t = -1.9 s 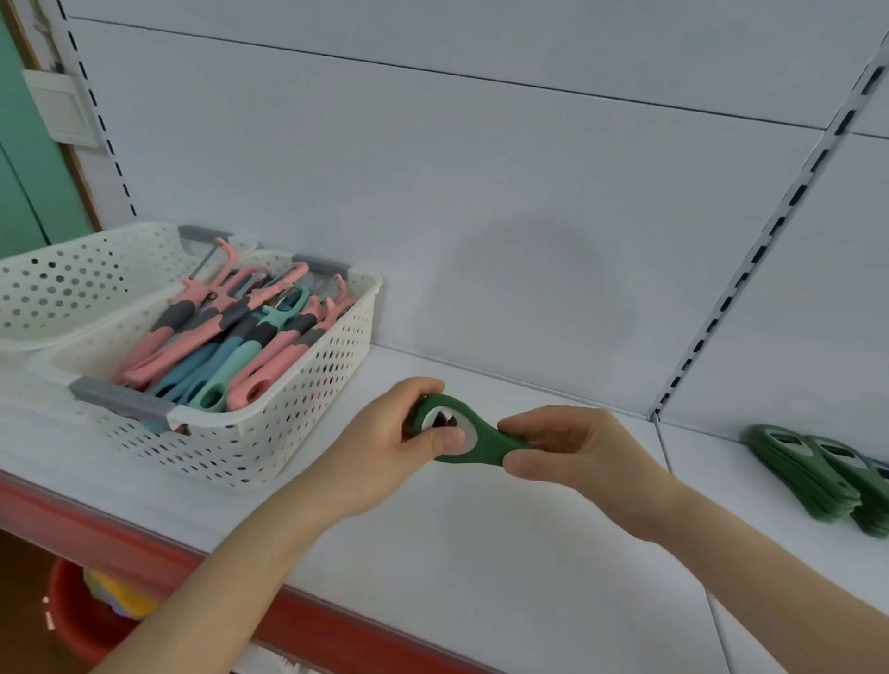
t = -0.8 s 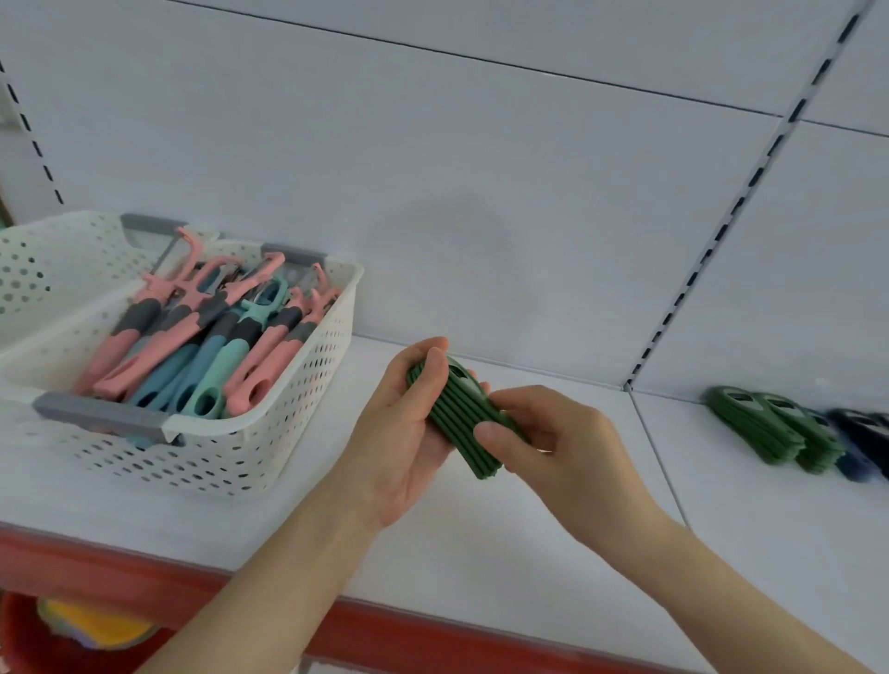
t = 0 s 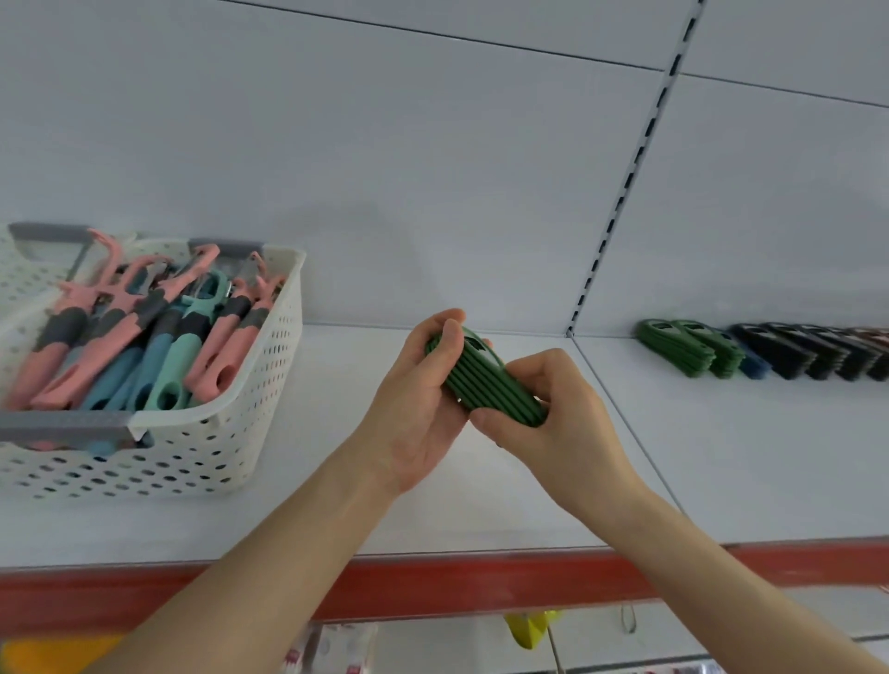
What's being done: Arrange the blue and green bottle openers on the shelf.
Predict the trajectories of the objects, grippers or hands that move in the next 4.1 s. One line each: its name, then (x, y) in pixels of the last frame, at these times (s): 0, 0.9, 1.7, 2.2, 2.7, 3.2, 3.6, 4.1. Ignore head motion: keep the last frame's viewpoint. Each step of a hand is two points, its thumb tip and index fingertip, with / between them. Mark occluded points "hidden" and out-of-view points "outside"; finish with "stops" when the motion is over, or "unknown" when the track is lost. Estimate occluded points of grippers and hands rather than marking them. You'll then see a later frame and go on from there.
stack of green bottle openers: (486, 381) (664, 357) (642, 341) (651, 344) stops
left hand: (463, 326)/(477, 317) (615, 314)/(638, 311) (600, 390)/(561, 370) stops
right hand: (471, 407)/(502, 379) (641, 384)/(645, 341) (653, 358)/(650, 345) (654, 371)/(656, 342) (649, 360)/(659, 346) (657, 360)/(675, 357) (661, 346)/(665, 345) (659, 367)/(659, 341)

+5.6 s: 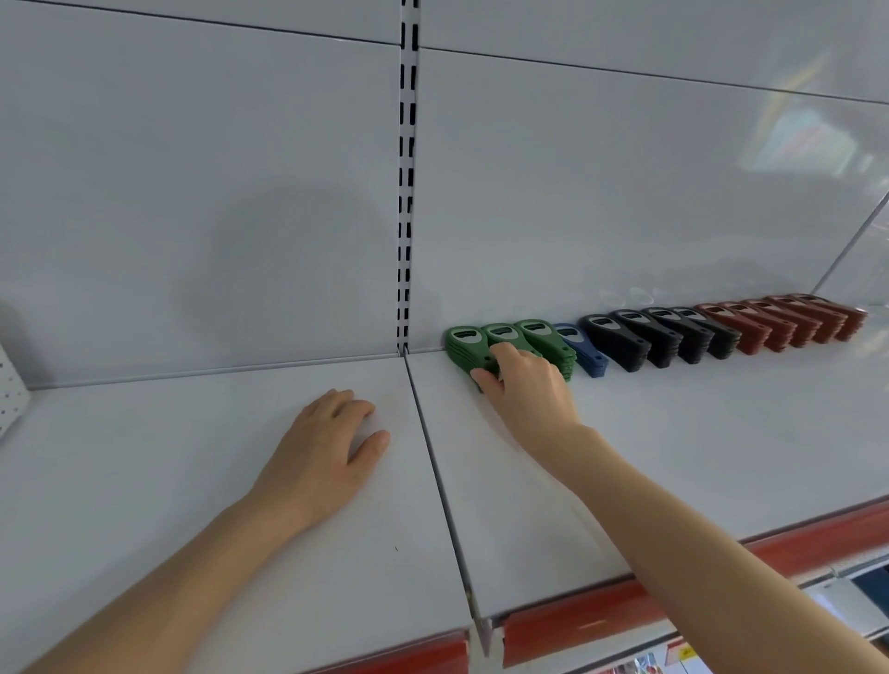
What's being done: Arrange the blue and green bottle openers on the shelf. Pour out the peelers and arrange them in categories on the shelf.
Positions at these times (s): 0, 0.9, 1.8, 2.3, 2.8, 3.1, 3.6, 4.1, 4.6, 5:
white perforated basket with gray handles: (10, 392) (10, 392) outside outside outside outside outside outside (45, 364) (148, 355)
pile of pink, mint and blue peelers: hidden outside outside outside outside outside outside outside (136, 518) (237, 497)
left hand: (384, 438)/(377, 398) (1, 501)/outside outside outside outside outside outside outside (36, 567)/outside (164, 537)/outside
right hand: (479, 361)/(497, 364) (185, 341)/(189, 310) outside outside outside outside outside outside/(31, 335) (159, 427)/(224, 349) (258, 410)/(304, 346)

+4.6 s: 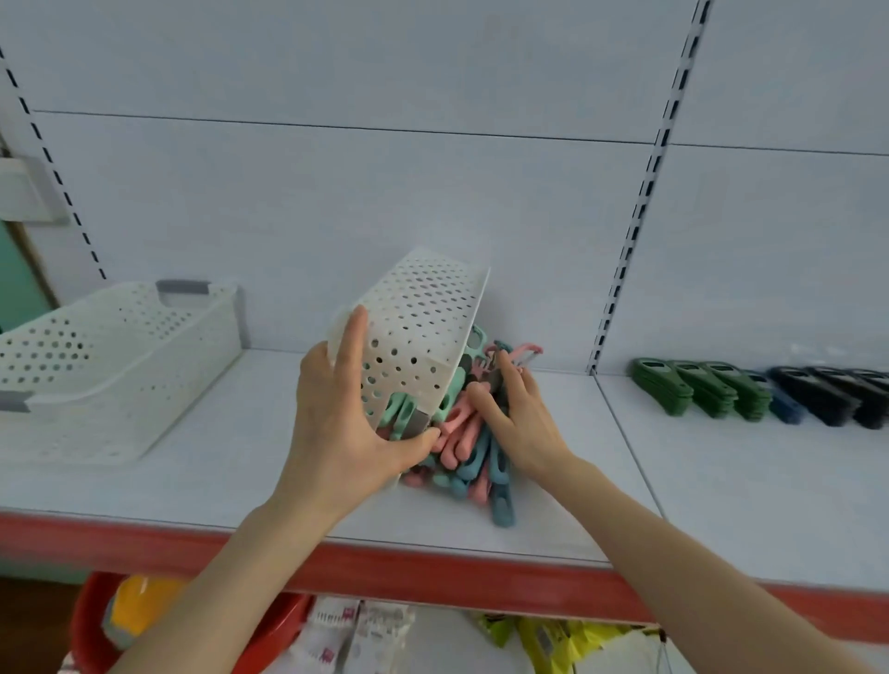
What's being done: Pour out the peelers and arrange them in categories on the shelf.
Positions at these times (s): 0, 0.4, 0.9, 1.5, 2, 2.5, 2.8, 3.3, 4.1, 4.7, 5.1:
white perforated basket with gray handles: (414, 333) (475, 337) (479, 334) (414, 330) (380, 308) (301, 332) (277, 307) (96, 254) (68, 301) (90, 338) (95, 344)
pile of pink, mint and blue peelers: (469, 431) (527, 435) (527, 436) (500, 426) (485, 430) (480, 413) stops
left hand: (442, 438)/(373, 306) (504, 440)/(438, 304) (496, 439)/(453, 298) (431, 417)/(369, 291) (400, 384)/(300, 252) (283, 347)/(131, 332) (203, 316)/(80, 317) outside outside outside (181, 402)/(195, 379)
right hand: (469, 383)/(496, 342) (526, 384)/(546, 349) (537, 382)/(555, 351) (519, 382)/(536, 347) (500, 374)/(519, 343) (400, 350)/(418, 324) (353, 333)/(344, 319) (139, 237)/(162, 233) (69, 271)/(122, 268) (116, 306)/(163, 317) (312, 365)/(335, 373)

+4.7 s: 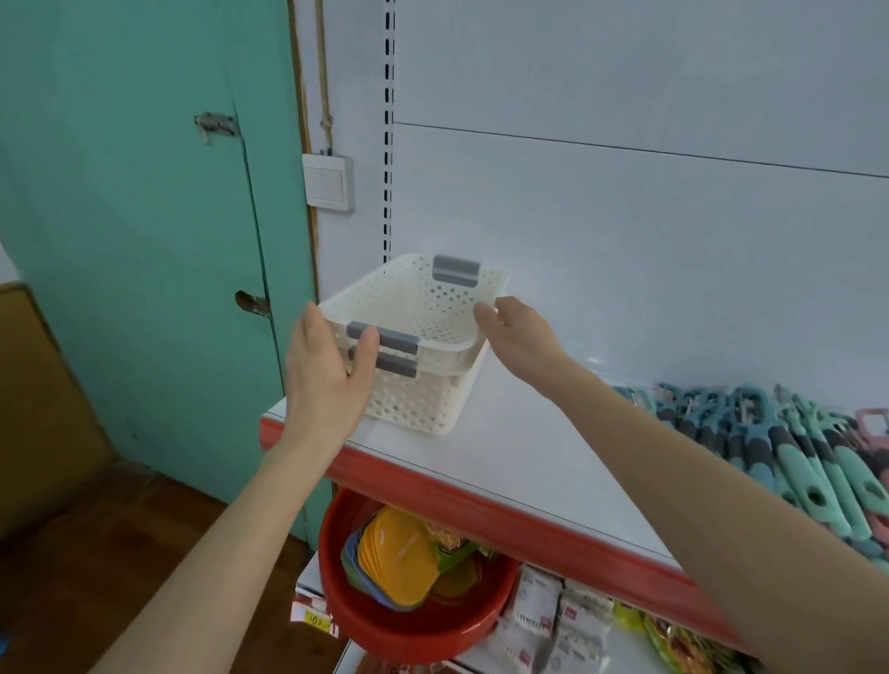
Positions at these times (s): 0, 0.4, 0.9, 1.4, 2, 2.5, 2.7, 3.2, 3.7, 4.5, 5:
bunch of blue peelers: (660, 410) (660, 410) (648, 449) (611, 421) (583, 416) (563, 405) (561, 385) (599, 383) outside outside outside
bunch of blue peelers: (729, 424) (729, 424) (769, 479) (772, 475) (726, 454) (734, 432) (694, 445) (739, 431) outside hidden hidden
left hand: (376, 324)/(322, 303) (570, 402)/(557, 380) (738, 456)/(666, 447) (636, 434)/(621, 430) (599, 435)/(587, 420) (576, 423)/(556, 413) (579, 407)/(569, 401) (632, 402)/(624, 399) outside unknown
right hand: (482, 301)/(492, 314) (656, 388)/(658, 398) (763, 448)/(786, 483) (717, 436)/(783, 457) (686, 439)/(729, 442) (698, 405)/(726, 422) (657, 431)/(690, 442) (699, 411)/(709, 430) outside unknown

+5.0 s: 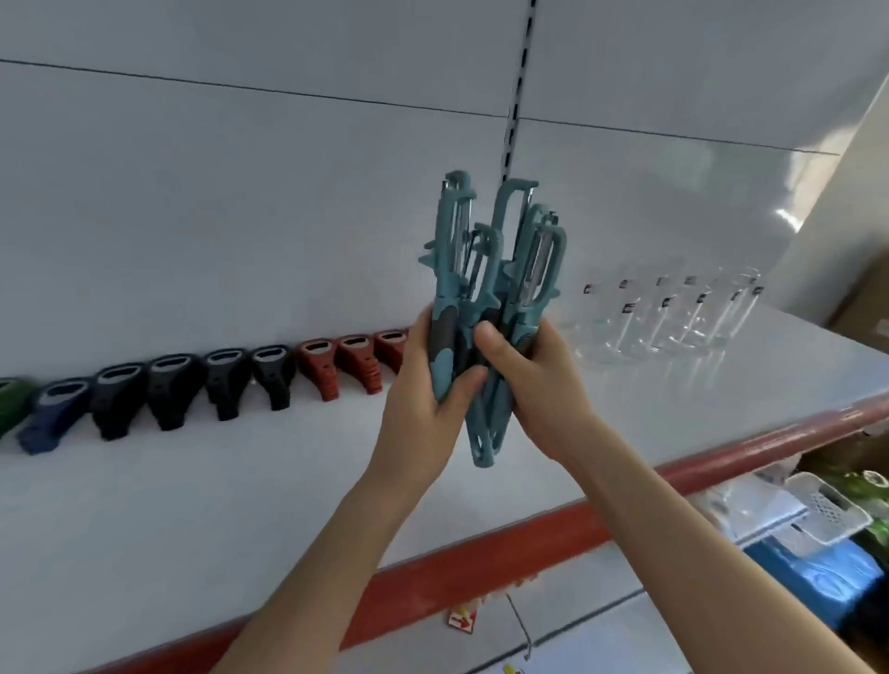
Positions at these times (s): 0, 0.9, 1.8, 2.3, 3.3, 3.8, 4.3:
bunch of blue peelers: (458, 317) (471, 350) (457, 447) (459, 450) (441, 451) stops
bunch of blue peelers: (517, 317) (545, 347) (517, 432) (518, 446) (502, 440) (508, 438) (491, 422)
left hand: (482, 364)/(457, 300) (491, 392)/(487, 346) (458, 421)/(458, 444) (442, 409)/(434, 444) (437, 440)/(422, 426) (442, 430)/(423, 395) (174, 606)/(134, 607)
right hand: (474, 324)/(471, 311) (478, 382)/(468, 355) (467, 413)/(481, 424) (500, 422)/(519, 435) (484, 425)/(473, 408) (484, 402)/(473, 381) (234, 450)/(229, 413)

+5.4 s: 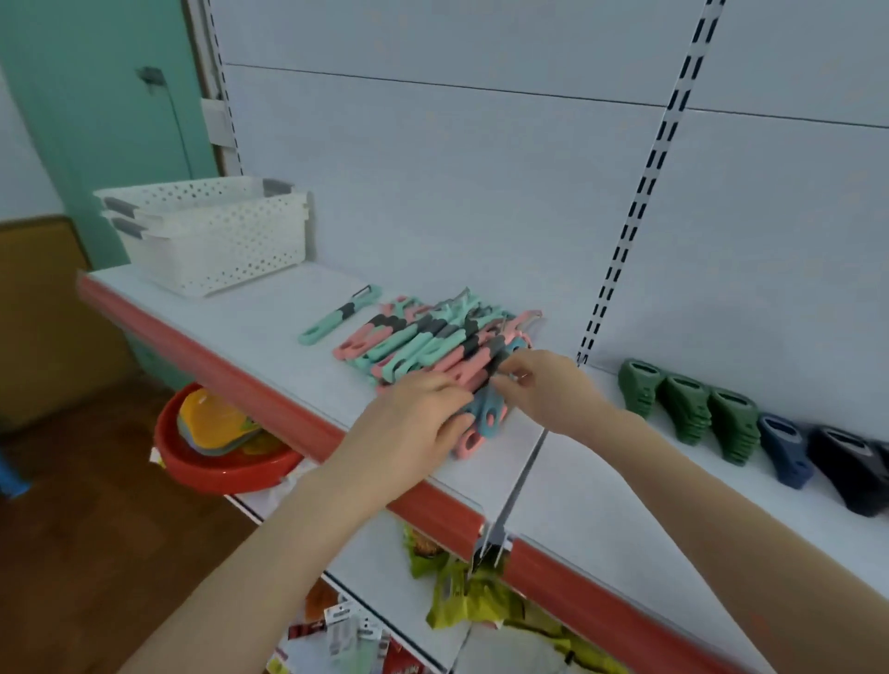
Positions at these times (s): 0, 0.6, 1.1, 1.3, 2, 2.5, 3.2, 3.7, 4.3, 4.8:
small bunch of blue peelers: (489, 406) (489, 406) (494, 402) (492, 400) (541, 382) (514, 399) (480, 404) (471, 401) (510, 409) (547, 378)
blue peelers with gray grips: hidden hidden (446, 340) (434, 336) (433, 337) (434, 338) (430, 339) (428, 326) (437, 346) (444, 330)
left hand: (464, 418)/(463, 412) (415, 364)/(417, 356) (450, 348)/(436, 344) (438, 343)/(417, 343) (427, 350)/(422, 347) (442, 354)/(432, 341) (437, 362)/(429, 339) (418, 329)/(417, 326) (447, 367)/(411, 347) (444, 354)/(431, 349)
right hand: (497, 373)/(502, 383) (484, 356)/(511, 371) (500, 383)/(497, 397) (485, 376)/(492, 396) (531, 369)/(522, 374) (483, 390)/(499, 392) (467, 388)/(481, 386) (454, 380)/(477, 384) (483, 385)/(506, 383) (526, 357)/(523, 358)

